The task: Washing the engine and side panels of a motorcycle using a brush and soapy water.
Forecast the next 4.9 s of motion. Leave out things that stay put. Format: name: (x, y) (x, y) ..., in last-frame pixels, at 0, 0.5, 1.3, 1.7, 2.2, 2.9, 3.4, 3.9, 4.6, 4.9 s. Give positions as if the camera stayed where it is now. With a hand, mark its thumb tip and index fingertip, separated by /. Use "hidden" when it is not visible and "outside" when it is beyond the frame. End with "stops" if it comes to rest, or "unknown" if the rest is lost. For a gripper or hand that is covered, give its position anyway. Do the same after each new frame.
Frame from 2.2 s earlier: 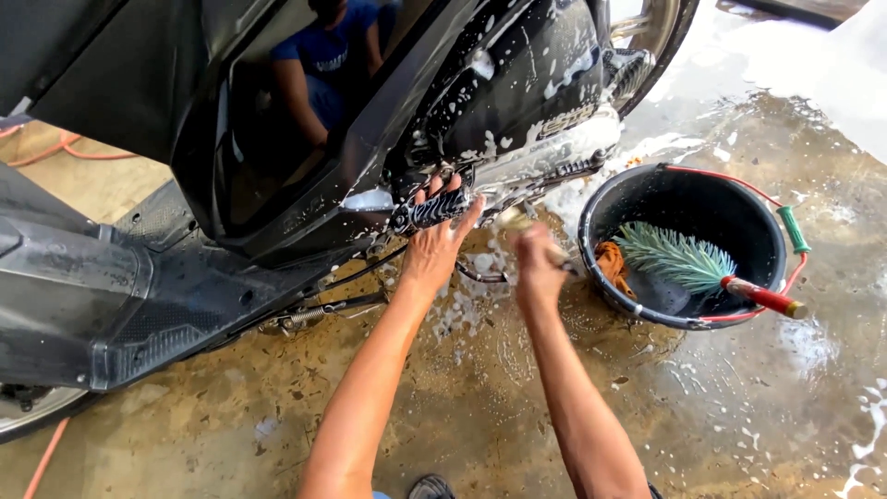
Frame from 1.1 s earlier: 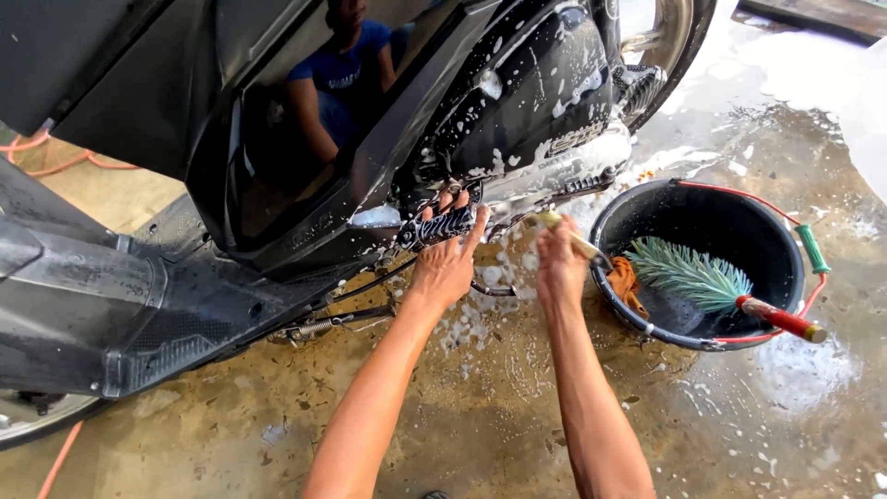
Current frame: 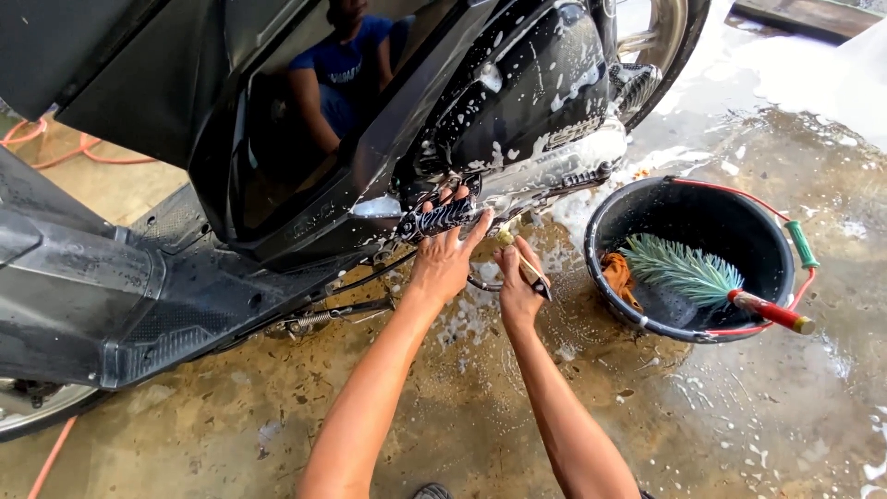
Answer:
wooden-handled paintbrush: (523, 265) (511, 274) (470, 278) (515, 242) (458, 276) (542, 216) (518, 224) (488, 261) (548, 202) (540, 188)
left hand: (458, 256)/(483, 220) (425, 267)/(449, 237) (414, 276)/(410, 240) (415, 277)/(410, 233) (429, 275)/(413, 236) (435, 267)/(424, 231) (432, 262)/(421, 236) (435, 266)/(422, 235) (440, 250)/(448, 227) (469, 243)/(470, 213)
right hand: (510, 247)/(519, 238) (496, 254)/(504, 243) (458, 276)/(453, 262) (506, 230)/(504, 217) (433, 268)/(425, 255) (538, 212)/(544, 194) (502, 218)/(502, 198) (466, 250)/(459, 231) (523, 197)/(536, 176) (516, 187)/(523, 168)

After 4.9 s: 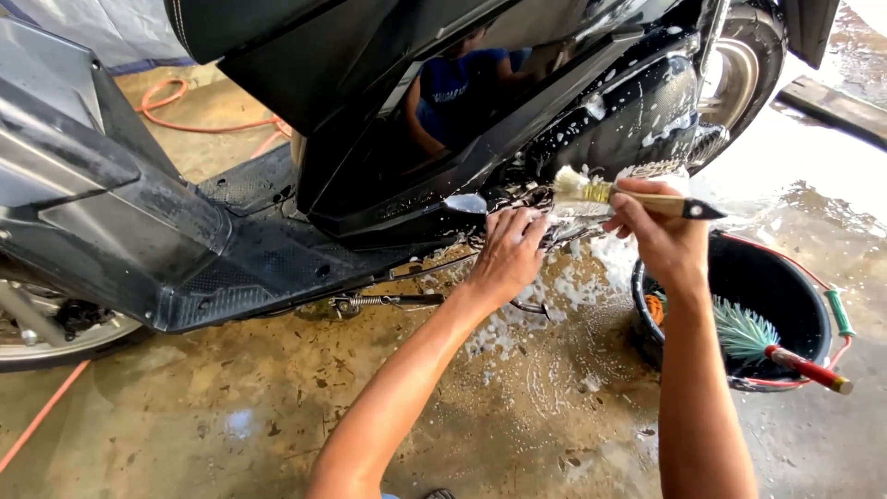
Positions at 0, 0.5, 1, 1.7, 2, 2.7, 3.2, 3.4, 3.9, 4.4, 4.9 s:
wooden-handled paintbrush: (635, 200) (545, 215) (547, 218) (549, 216) (549, 212) (575, 209) (533, 200) (527, 204) (547, 212) (573, 250) (560, 240)
ribbed folding passenger footpeg: (524, 219) (510, 254) (507, 248) (510, 248) (514, 239) stops
left hand: (537, 248)/(547, 219) (500, 245)/(485, 250) (520, 259)/(493, 238) (524, 258)/(487, 237) (543, 273)/(494, 217) (504, 275)/(490, 202) (507, 272)/(486, 202) (506, 272)/(487, 202) (504, 269)/(489, 202) (506, 265)/(491, 204) (509, 275)/(494, 202)
right hand: (613, 195)/(619, 181) (535, 217)/(533, 201) (544, 225)/(534, 218) (531, 226)/(522, 213) (537, 227)/(529, 217) (554, 208)/(552, 204) (521, 210)/(523, 216) (501, 221)/(503, 227) (534, 213)/(532, 199) (558, 264)/(548, 256) (548, 251)/(538, 241)

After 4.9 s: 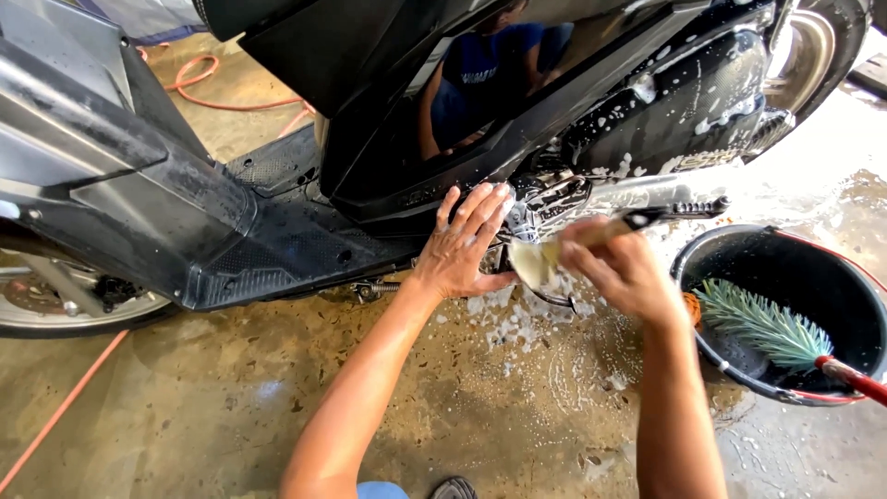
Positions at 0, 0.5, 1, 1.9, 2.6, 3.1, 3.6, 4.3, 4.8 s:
wooden-handled paintbrush: (582, 243) (634, 223) (591, 228) (537, 289) (579, 264) (561, 257) (552, 244) (588, 239) (551, 210)
ribbed folding passenger footpeg: (524, 233) (524, 233) (556, 232) (560, 207) (560, 207) (560, 207) (560, 207) (560, 207) hidden
left hand: (525, 277)/(511, 198) (533, 272)/(513, 197) (553, 250)/(524, 189) (496, 240)/(520, 200) (506, 250)/(519, 207) (507, 248)/(518, 204) (516, 246)/(524, 201) stops
right hand: (569, 254)/(558, 242) (607, 212)/(612, 198) (570, 223)/(572, 209) (513, 274)/(510, 261) (555, 255)/(559, 240) (539, 248)/(532, 232) (520, 240)/(525, 226) (568, 232)/(567, 217) (537, 215)/(530, 202)

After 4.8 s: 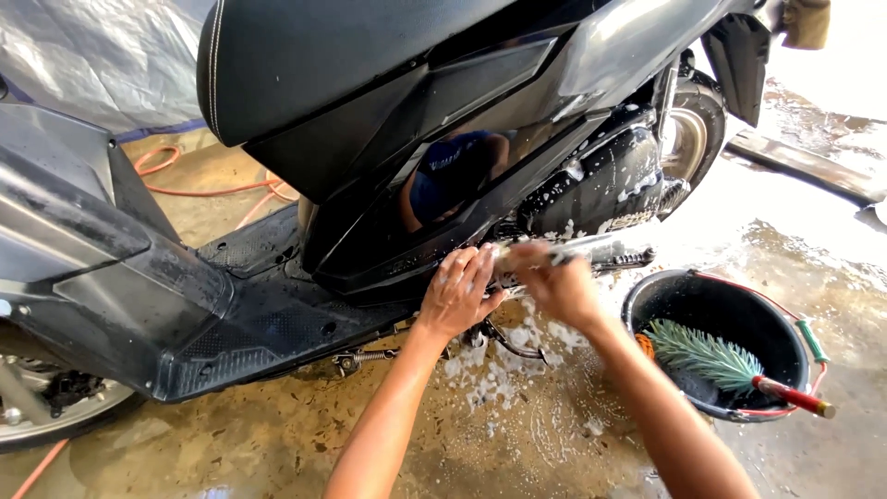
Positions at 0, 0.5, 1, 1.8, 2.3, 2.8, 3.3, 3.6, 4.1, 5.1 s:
wooden-handled paintbrush: (529, 258) (529, 261) (578, 240) (613, 218) (619, 160) (585, 190) (601, 171) (691, 130) (708, 116) (717, 141)
left hand: (503, 288)/(495, 250) (509, 286)/(499, 249) (536, 276)/(518, 236) (556, 243)/(532, 234) (557, 242)/(517, 209) (565, 238)/(529, 201) (588, 234)/(548, 176) (599, 235)/(558, 171) (603, 230)/(571, 167) (598, 235)/(570, 167)
right hand: (518, 263)/(511, 252) (521, 262)/(523, 274) (566, 243)/(559, 230) (605, 215)/(603, 213) (606, 153)/(604, 146) (595, 208)/(566, 191) (594, 183)/(591, 182) (672, 126)/(668, 119) (692, 110)/(684, 100) (689, 138)/(681, 136)

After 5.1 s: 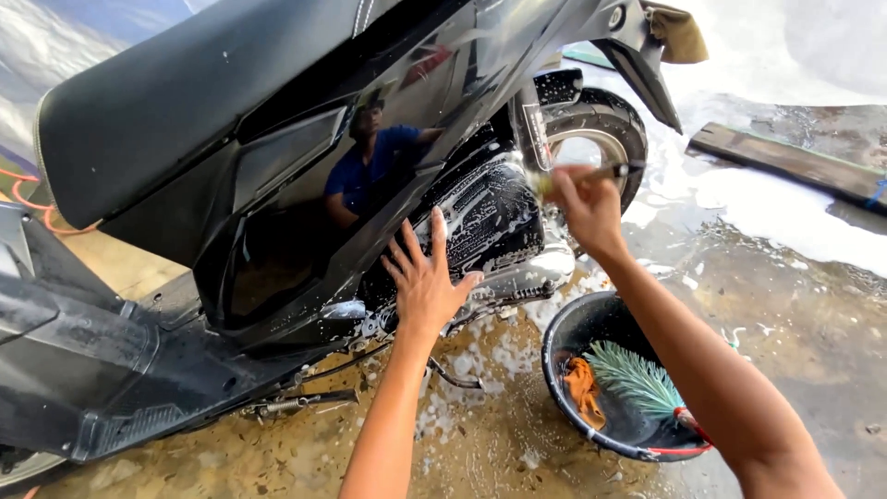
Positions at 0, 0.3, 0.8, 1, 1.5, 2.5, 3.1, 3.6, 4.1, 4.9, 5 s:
wooden-handled paintbrush: (579, 176) (576, 214) (575, 209) (579, 156) (557, 188) (441, 253) (452, 216) (418, 253) (413, 275) (556, 163) (533, 179)
left hand: (477, 279)/(435, 215) (476, 279)/(433, 214) (478, 279)/(433, 214) (481, 281)/(437, 216) (473, 280)/(432, 217) (440, 287)/(402, 234) (437, 293)/(390, 248) (432, 300)/(388, 250) (428, 298)/(387, 251) stops
right hand: (549, 176)/(546, 172) (551, 218)/(548, 214) (549, 212)/(546, 208) (548, 150)/(545, 142) (528, 184)/(525, 176) (431, 259)/(421, 263) (451, 225)/(463, 222) (421, 259)/(422, 254) (414, 284)/(408, 274) (534, 156)/(536, 146) (511, 172)/(513, 163)

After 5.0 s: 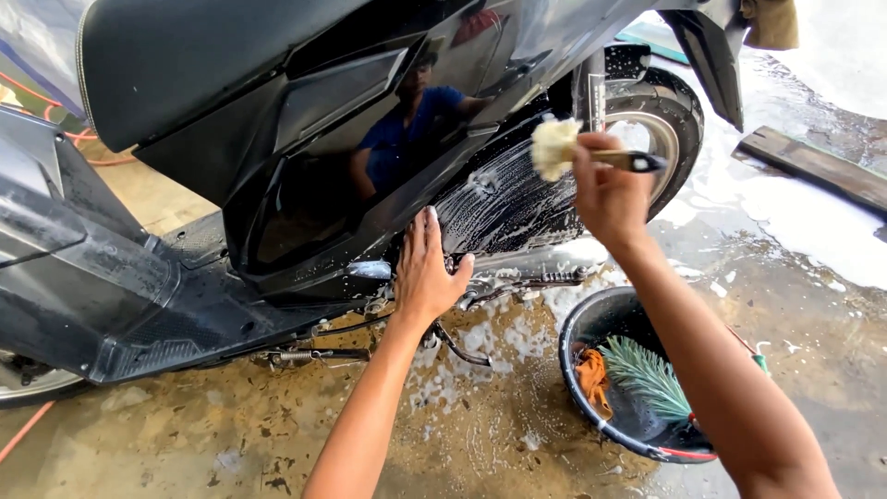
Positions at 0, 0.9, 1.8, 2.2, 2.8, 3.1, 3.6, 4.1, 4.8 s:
wooden-handled paintbrush: (596, 155) (604, 199) (523, 286) (528, 265) (554, 268) (534, 268) (557, 263) (504, 268) (548, 261)
left hand: (469, 262)/(432, 210) (451, 259)/(431, 208) (447, 264)/(436, 210) (448, 264)/(439, 213) (444, 254)/(442, 241) (437, 255)/(441, 237) (417, 269)/(429, 237) (405, 285)/(416, 258) (405, 287)/(417, 265)
right hand: (574, 145)/(577, 136) (570, 194)/(573, 186) (517, 273)/(504, 266) (522, 269)/(507, 256) (539, 260)/(541, 247) (525, 264)/(527, 250) (545, 252)/(551, 245) (489, 263)/(485, 252) (544, 252)/(545, 241)

